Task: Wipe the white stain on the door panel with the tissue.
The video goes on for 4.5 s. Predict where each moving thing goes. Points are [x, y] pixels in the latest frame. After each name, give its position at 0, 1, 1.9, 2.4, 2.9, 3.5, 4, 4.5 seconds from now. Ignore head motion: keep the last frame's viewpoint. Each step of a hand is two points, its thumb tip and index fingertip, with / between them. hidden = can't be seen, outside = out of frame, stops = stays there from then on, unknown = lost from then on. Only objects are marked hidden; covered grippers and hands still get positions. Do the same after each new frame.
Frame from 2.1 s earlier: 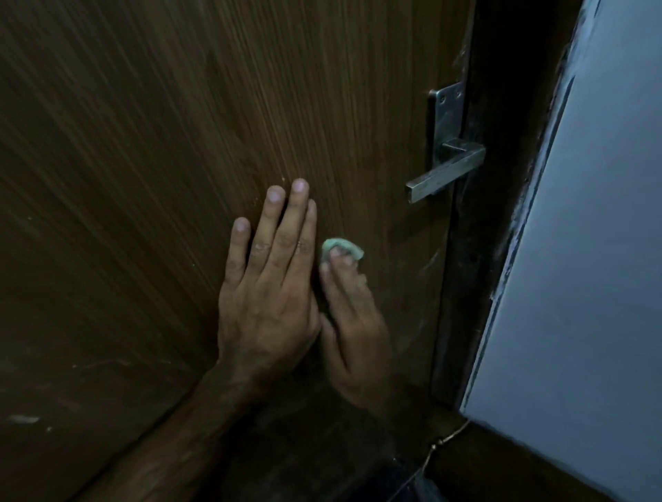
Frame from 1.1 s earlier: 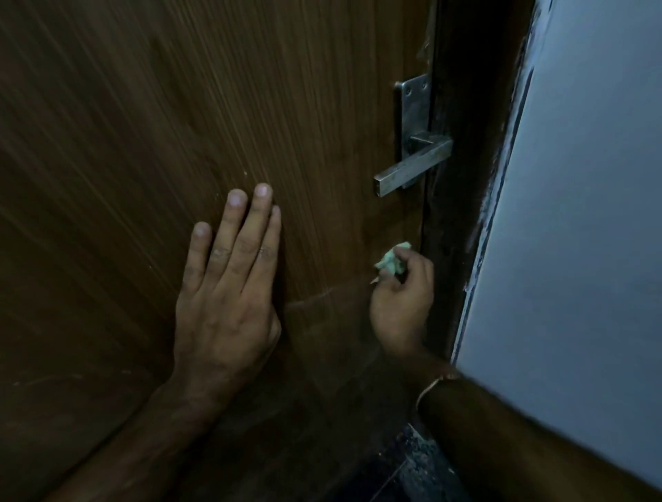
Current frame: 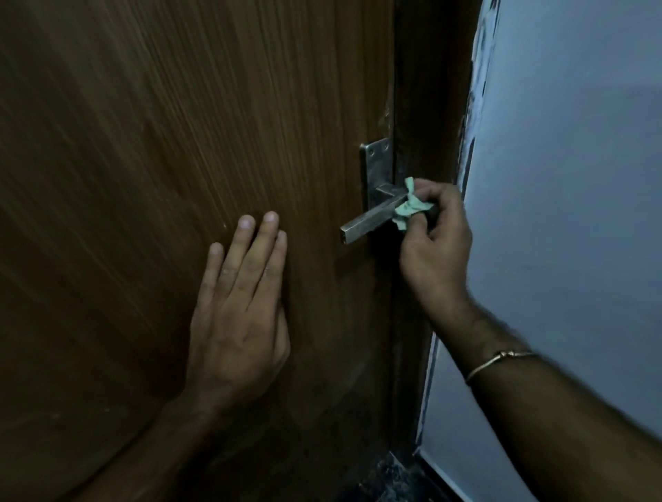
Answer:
light green tissue: [411, 206] [288, 241] [382, 98] [406, 104] [400, 165] [399, 245] [393, 272] [441, 205]
left hand: [276, 294]/[278, 231] [242, 274]/[263, 265] [346, 224]/[344, 205] [348, 229]/[350, 225] [348, 227]/[350, 226] stops
right hand: [415, 213]/[413, 187] [292, 244]/[290, 214] [396, 90]/[380, 75] [426, 166]/[410, 144] [417, 232]/[407, 191] [415, 292]/[397, 263] [402, 305]/[411, 302] [446, 218]/[444, 190]

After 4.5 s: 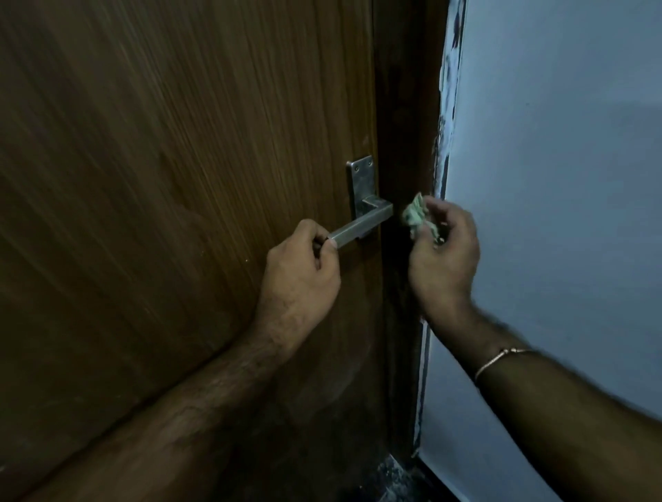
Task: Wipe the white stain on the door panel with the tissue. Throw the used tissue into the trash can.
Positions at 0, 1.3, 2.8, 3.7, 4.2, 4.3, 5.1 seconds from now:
light green tissue: [419, 215] [331, 228] hidden [293, 331] [272, 213] [279, 190] [512, 124]
left hand: [334, 235]/[336, 239] [307, 251]/[332, 241] [262, 218]/[278, 203] [244, 256]/[271, 233] [262, 194]/[275, 176] [270, 177]/[273, 151] [511, 65]/[479, 82]
right hand: [423, 226]/[421, 202] [340, 220]/[327, 207] [233, 281]/[234, 255] [291, 333]/[291, 317] [283, 225]/[280, 205] [291, 193]/[300, 178] [554, 156]/[556, 102]

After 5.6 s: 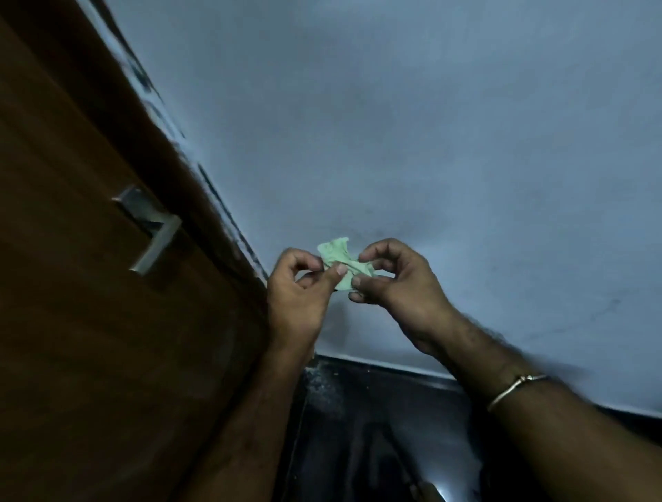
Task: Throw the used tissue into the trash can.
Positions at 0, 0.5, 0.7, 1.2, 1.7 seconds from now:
light green tissue: [342, 262] [450, 329] [489, 351] [550, 433] [562, 426]
left hand: [342, 271]/[321, 267] [448, 336]/[447, 320] [483, 357]/[484, 349] [553, 423]/[552, 418] [548, 428]/[551, 425]
right hand: [354, 282]/[360, 262] [454, 338]/[471, 322] [490, 361]/[496, 352] [561, 439]/[550, 429] [560, 430]/[564, 425]

